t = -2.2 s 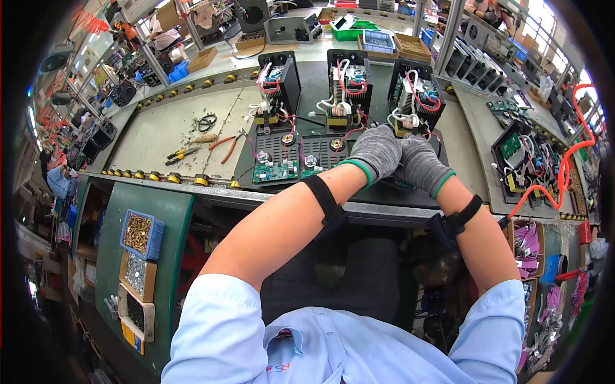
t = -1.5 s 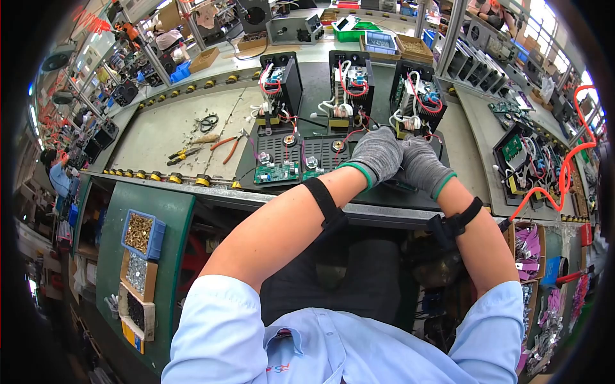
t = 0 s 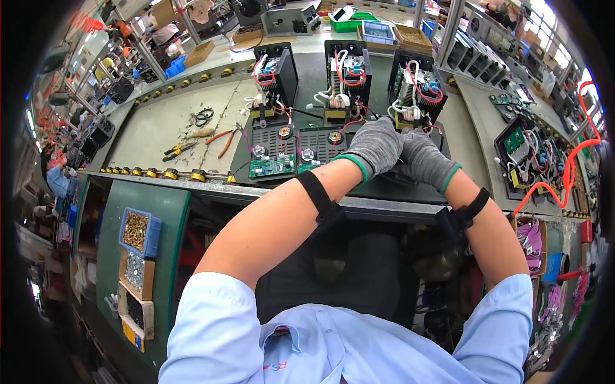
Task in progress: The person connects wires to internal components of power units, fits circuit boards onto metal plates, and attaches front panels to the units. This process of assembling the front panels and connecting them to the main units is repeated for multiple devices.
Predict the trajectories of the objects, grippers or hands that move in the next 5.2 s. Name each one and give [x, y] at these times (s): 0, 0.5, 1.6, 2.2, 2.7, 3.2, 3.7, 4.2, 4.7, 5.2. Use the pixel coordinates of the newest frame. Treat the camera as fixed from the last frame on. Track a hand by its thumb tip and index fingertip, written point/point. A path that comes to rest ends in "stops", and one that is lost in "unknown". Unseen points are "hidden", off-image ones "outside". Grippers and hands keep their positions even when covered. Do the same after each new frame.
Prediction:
left hand: [394, 142]/[386, 137] [388, 142]/[387, 138] [389, 139]/[385, 132] [398, 128]/[382, 103] [390, 247]/[393, 225] [364, 270]/[366, 250] [366, 279]/[368, 263] [372, 290]/[375, 274] [384, 270]/[384, 257] [260, 174]/[253, 168]
right hand: [387, 167]/[381, 148] [385, 157]/[393, 151] [386, 159]/[392, 151] [490, 247]/[491, 250] [514, 289]/[524, 284] [522, 292]/[526, 289] [542, 300]/[535, 305] [542, 311]/[533, 307] [533, 273]/[528, 264] [402, 217]/[402, 221]

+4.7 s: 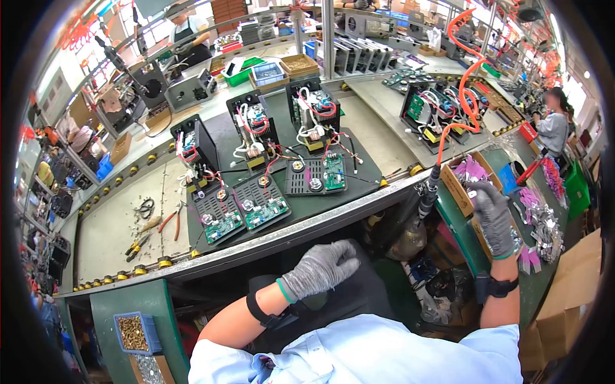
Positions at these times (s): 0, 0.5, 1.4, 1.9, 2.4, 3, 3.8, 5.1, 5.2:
handful of silver bolts: [473, 195] hidden hidden [257, 261] [290, 252] [293, 236] hidden [215, 220] [215, 223]
left hand: [355, 265]/[350, 256] [218, 237]/[211, 235] [202, 246]/[199, 237] [185, 238]/[184, 233] [177, 234]/[176, 218] [223, 206]/[221, 200] [220, 221]/[219, 216] [207, 223]/[208, 221] [207, 223]/[208, 222]
right hand: [480, 193]/[473, 190] [343, 217]/[345, 220] [249, 261]/[250, 258] [237, 251]/[239, 252] [272, 232]/[267, 241] [280, 211]/[281, 217] [240, 227]/[246, 232] [216, 224]/[214, 219] [217, 224]/[216, 219]

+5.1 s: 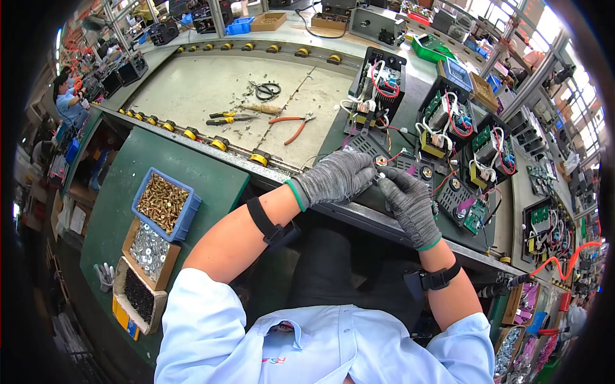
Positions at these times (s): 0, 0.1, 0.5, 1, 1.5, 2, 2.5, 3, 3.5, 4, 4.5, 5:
black front panel with green circuit board: [369, 154] [369, 154] [369, 154] [369, 154] [364, 167] [364, 168] [356, 163] [366, 141] [348, 143] [347, 140] [338, 103] [353, 101]
left hand: [374, 172]/[369, 169] [373, 173]/[368, 170] [372, 170]/[368, 166] [320, 184]/[315, 175] [329, 154]/[320, 148] [331, 163]/[315, 154] [329, 141]/[315, 141] [352, 101]/[335, 110] [339, 159]/[337, 145] [341, 155]/[334, 139] [335, 113]/[337, 102] [346, 110]/[345, 101]
right hand: [383, 182]/[379, 174] [383, 183]/[380, 175] [376, 185]/[377, 177] [369, 203]/[367, 208] [370, 194]/[367, 198] [370, 195]/[366, 200] [369, 186]/[359, 190] [376, 142]/[383, 152] [375, 166]/[376, 156] [372, 161]/[372, 155] [368, 133]/[365, 129] [369, 128]/[367, 130]

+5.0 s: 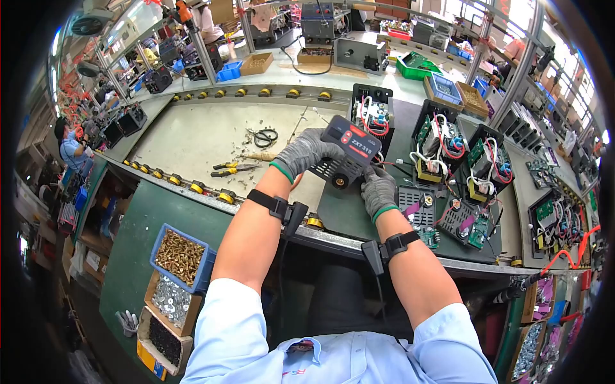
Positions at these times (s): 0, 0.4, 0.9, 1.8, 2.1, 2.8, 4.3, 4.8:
black front panel with green circuit board: [344, 152] [328, 143] [335, 138] [318, 166] [319, 172] [340, 176] stops
handful of silver bolts: hidden [360, 175] [363, 191] [361, 206] [362, 215] hidden [366, 221] [362, 218]
left hand: [341, 156]/[338, 145] [328, 144]/[322, 139] [333, 144]/[326, 131] [314, 154]/[313, 161] [315, 155]/[314, 161] [335, 159]/[331, 169] [333, 162]/[334, 168] [334, 162]/[335, 165]
right hand: [366, 166]/[364, 168] [363, 163]/[360, 165] [365, 166]/[360, 167] [356, 177]/[353, 184] [352, 188]/[349, 196] [358, 190]/[354, 191] [367, 196]/[363, 195] [359, 195]/[352, 187]

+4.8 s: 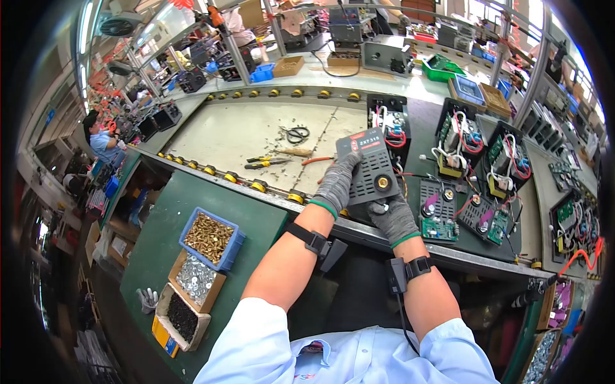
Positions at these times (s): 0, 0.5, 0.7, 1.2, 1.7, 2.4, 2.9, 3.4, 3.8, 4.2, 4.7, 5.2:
black front panel with green circuit board: [483, 219] [483, 219] [483, 219] [483, 219] [483, 219] [483, 219] [483, 219] [483, 219] [483, 219] [484, 219] [500, 230] [498, 230]
handful of silver bolts: [384, 207] hidden hidden hidden hidden hidden hidden [393, 258] hidden hidden hidden [532, 270]
left hand: [359, 152]/[361, 157] [358, 150]/[363, 156] [360, 150]/[364, 157] [357, 149]/[362, 160] [358, 150]/[362, 161] [356, 149]/[358, 158] [354, 149]/[359, 158] [360, 158]/[362, 161] [368, 171]/[365, 157] [351, 188]/[339, 182] [421, 235]/[420, 224] [476, 237]/[480, 230]
right hand: [382, 185]/[376, 178] [392, 183]/[385, 182] [389, 175]/[378, 180] [386, 174]/[375, 176] [387, 175]/[375, 178] [384, 177]/[376, 178] [385, 177]/[377, 179] [397, 227]/[380, 238] [452, 274]/[443, 278] [510, 223]/[507, 232] [516, 230]/[514, 239] [540, 253]/[538, 243]

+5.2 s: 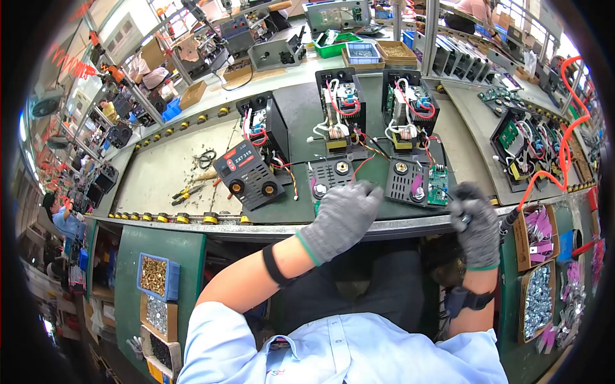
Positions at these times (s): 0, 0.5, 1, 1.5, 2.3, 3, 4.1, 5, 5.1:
black front panel with green circuit board: [332, 180] [332, 180] [332, 180] [332, 180] [341, 195] [343, 195] [345, 193] [341, 216] [339, 220]
handful of silver bolts: [466, 219] [414, 254] [382, 200] hidden hidden hidden hidden hidden hidden
left hand: [370, 204]/[373, 196] [368, 196]/[366, 190] [360, 201]/[360, 192] [356, 208]/[358, 201] [326, 232]/[316, 173] [331, 230]/[323, 189] [336, 236]/[332, 188] [324, 234]/[333, 211] [323, 232]/[332, 214]
right hand: [470, 197]/[465, 185] [413, 245]/[402, 241] [389, 196]/[383, 195] [375, 200]/[371, 202] [380, 214]/[379, 211] [376, 212]/[376, 211] [374, 209]/[375, 209] [376, 227]/[375, 226] [379, 227]/[376, 228]

